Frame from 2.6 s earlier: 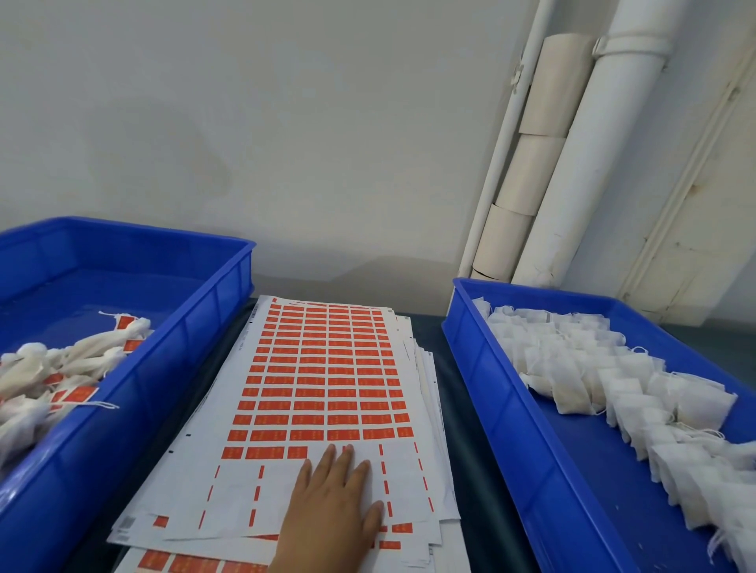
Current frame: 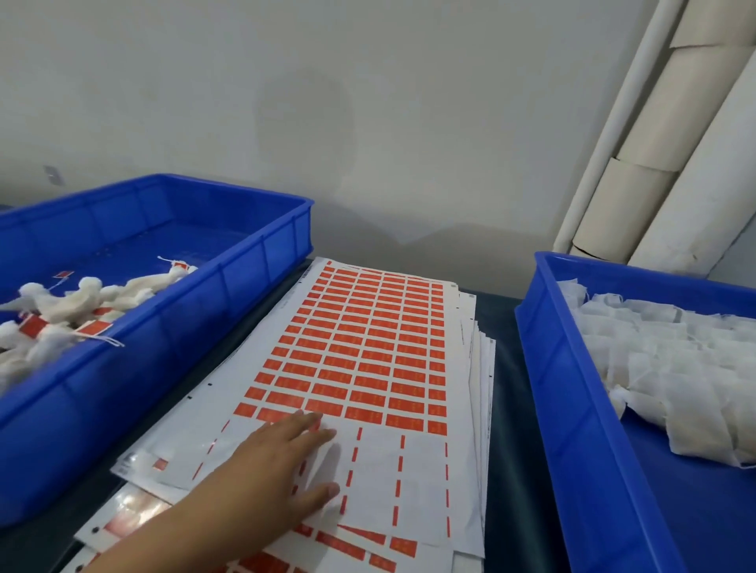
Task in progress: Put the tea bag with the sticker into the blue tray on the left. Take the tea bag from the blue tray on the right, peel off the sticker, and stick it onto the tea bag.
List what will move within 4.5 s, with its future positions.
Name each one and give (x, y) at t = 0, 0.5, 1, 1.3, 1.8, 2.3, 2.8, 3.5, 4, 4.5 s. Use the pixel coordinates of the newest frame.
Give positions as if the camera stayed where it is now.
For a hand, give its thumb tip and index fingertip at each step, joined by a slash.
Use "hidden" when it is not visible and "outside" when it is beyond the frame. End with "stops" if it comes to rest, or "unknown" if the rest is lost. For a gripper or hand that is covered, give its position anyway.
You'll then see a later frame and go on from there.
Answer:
white tea bag: (699, 419) (699, 419) (704, 433) (720, 398) (487, 376) (289, 497) (239, 493) (218, 444) (304, 445) (280, 479)

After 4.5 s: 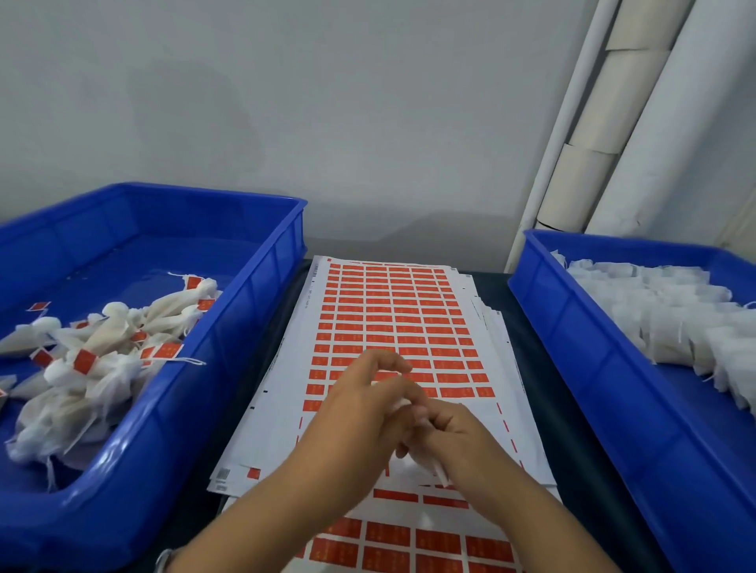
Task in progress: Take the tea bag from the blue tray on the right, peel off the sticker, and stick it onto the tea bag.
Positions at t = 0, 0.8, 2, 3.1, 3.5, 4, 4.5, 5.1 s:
white tea bag: (425, 449) (406, 398) (422, 408) (445, 452) (454, 468) (450, 449) (446, 434) (415, 416)
red sticker: (376, 408) (376, 408) (376, 408) (376, 408) (376, 408) (372, 405) (372, 401) (364, 369)
left hand: (426, 398)/(435, 405) (388, 365)/(395, 371) (396, 369)/(399, 373) (397, 413)/(371, 364) (389, 414)/(368, 374) (380, 401)/(368, 395) (384, 406)/(368, 386) (359, 369)/(356, 373)
right hand: (396, 403)/(377, 420) (394, 391)/(394, 373) (405, 383)/(393, 381) (410, 372)/(399, 389) (401, 402)/(404, 418) (382, 396)/(377, 385) (376, 388)/(368, 389) (372, 355)/(368, 352)

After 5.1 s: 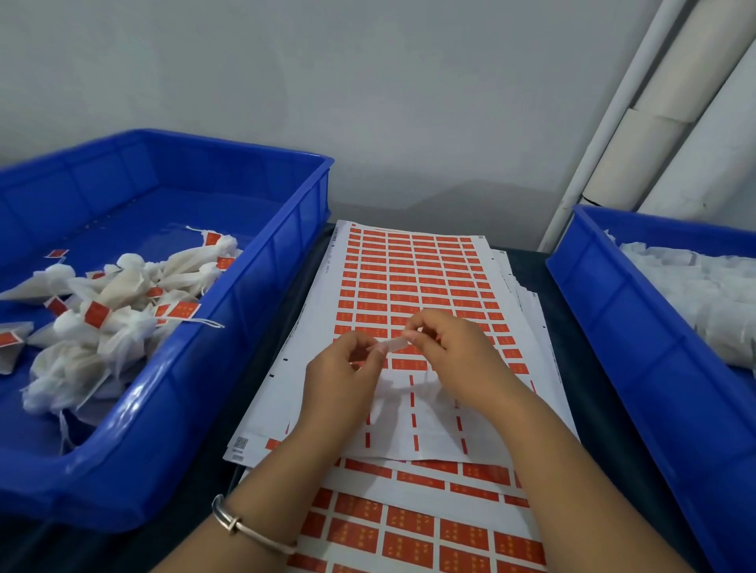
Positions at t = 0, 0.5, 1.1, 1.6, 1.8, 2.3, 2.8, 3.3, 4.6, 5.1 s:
white tea bag: (444, 399) (442, 409) (444, 433) (430, 432) (418, 441) (408, 435) (396, 434) (402, 411) (374, 396) (146, 209)
red sticker: (392, 345) (387, 343) (388, 346) (395, 349) (417, 356) (424, 377) (420, 377) (422, 360) (405, 346) (167, 137)
left hand: (386, 344)/(382, 348) (376, 337)/(375, 350) (380, 338)/(379, 354) (388, 339)/(387, 336) (408, 351)/(419, 351) (416, 368)/(433, 374) (417, 369)/(429, 371) (394, 322)/(420, 358) (401, 334)/(397, 335) (184, 145)/(183, 162)
right hand: (400, 330)/(397, 327) (441, 332)/(430, 313) (426, 494)/(410, 431) (419, 396)/(425, 405) (415, 359)/(421, 367) (415, 340)/(413, 351) (413, 340)/(413, 354) (426, 320)/(428, 334) (403, 331)/(422, 281) (386, 343)/(398, 309)

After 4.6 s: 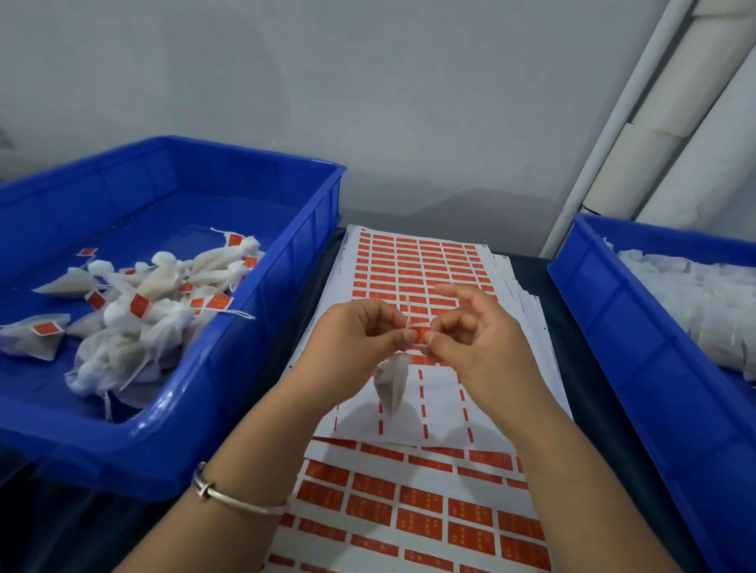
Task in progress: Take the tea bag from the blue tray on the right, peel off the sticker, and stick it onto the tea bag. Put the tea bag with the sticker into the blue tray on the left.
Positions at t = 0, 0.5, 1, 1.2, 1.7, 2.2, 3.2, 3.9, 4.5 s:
white tea bag: (391, 380) (199, 213) (189, 230) (185, 236) stops
red sticker: (419, 336) (220, 152) (198, 206) (191, 225) stops
white tea bag with red tag: hidden hidden hidden (698, 336) (698, 336) (684, 336) (704, 249) (295, 180) hidden
left hand: (414, 327)/(411, 328) (221, 154)/(219, 169) (251, 191)/(242, 166) (390, 246)/(390, 234) (502, 428)/(465, 375) (503, 435)/(469, 381) (547, 359)/(537, 319) (292, 151)/(298, 167) (298, 215)/(298, 222)
right hand: (416, 324)/(434, 279) (402, 333)/(414, 302) (414, 348)/(411, 313) (523, 298)/(515, 276) (684, 320)/(667, 295) (668, 336)/(672, 349) (722, 182)/(714, 184) (485, 256)/(478, 241) (637, 264)/(624, 260)

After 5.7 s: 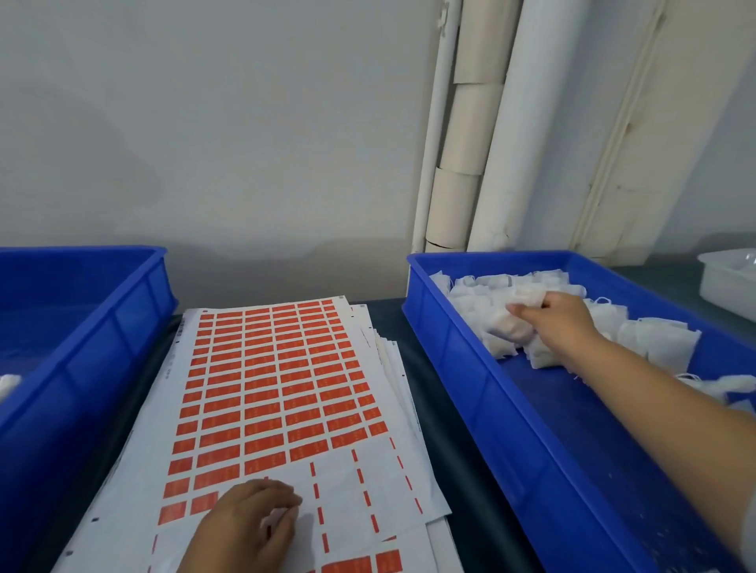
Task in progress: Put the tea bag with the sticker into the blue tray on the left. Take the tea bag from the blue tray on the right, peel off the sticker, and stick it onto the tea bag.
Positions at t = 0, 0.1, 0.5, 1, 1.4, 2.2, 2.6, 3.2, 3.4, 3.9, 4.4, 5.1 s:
white tea bag: (512, 321) (504, 301) (294, 444) (246, 524) (279, 551) (262, 493) (328, 462) (307, 508) (301, 520) (294, 505) (301, 508) (305, 484)
left hand: (312, 483)/(313, 460) (311, 480)/(313, 463) (296, 453)/(288, 434) (259, 486)/(256, 485) (315, 465)/(312, 485) (279, 422)/(286, 432) (240, 414)/(254, 418) (309, 468)/(310, 477) (302, 458)/(312, 469) (285, 443)/(294, 461) (278, 433)/(283, 443) (282, 445)/(298, 457)
right hand: (509, 299)/(518, 302) (488, 284)/(498, 280) (257, 427)/(279, 402) (272, 419)/(249, 430) (319, 390)/(282, 423) (235, 503)/(260, 454) (312, 446)/(304, 441) (294, 466)/(273, 471) (282, 490)/(257, 498) (268, 505)/(265, 513) (280, 481)/(292, 448) (290, 476)/(291, 460)

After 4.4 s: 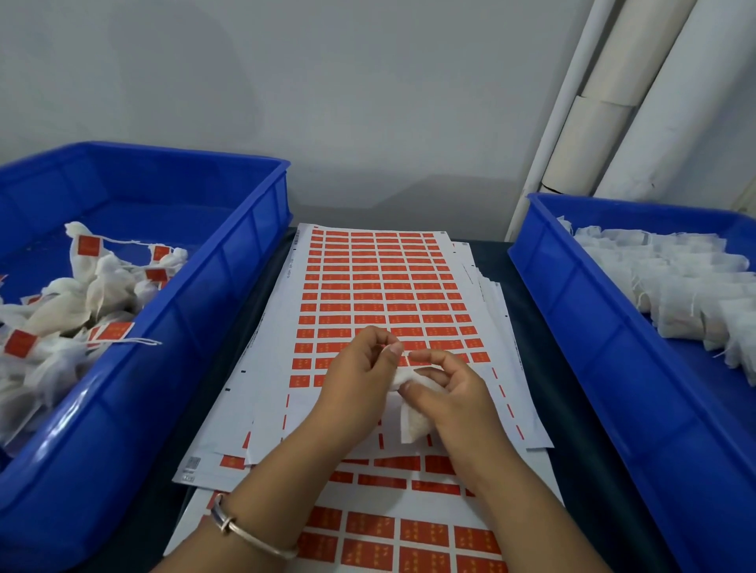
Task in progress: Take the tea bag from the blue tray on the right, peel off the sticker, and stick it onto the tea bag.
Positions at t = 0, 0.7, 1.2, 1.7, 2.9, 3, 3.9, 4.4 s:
white tea bag: (415, 402) (416, 385) (431, 379) (435, 397) (430, 397) (426, 417) (397, 426) (404, 411)
left hand: (399, 334)/(404, 343) (398, 346)/(412, 360) (426, 367)/(418, 343) (414, 356)/(416, 352) (372, 328)/(365, 320) (375, 327)/(372, 316) (343, 388)/(325, 342) (346, 389)/(329, 348)
right hand: (397, 375)/(410, 350) (403, 375)/(404, 362) (415, 364)/(417, 360) (411, 369)/(401, 365) (401, 379)/(400, 353) (397, 392)/(388, 363) (366, 356)/(358, 362) (340, 395)/(337, 348)

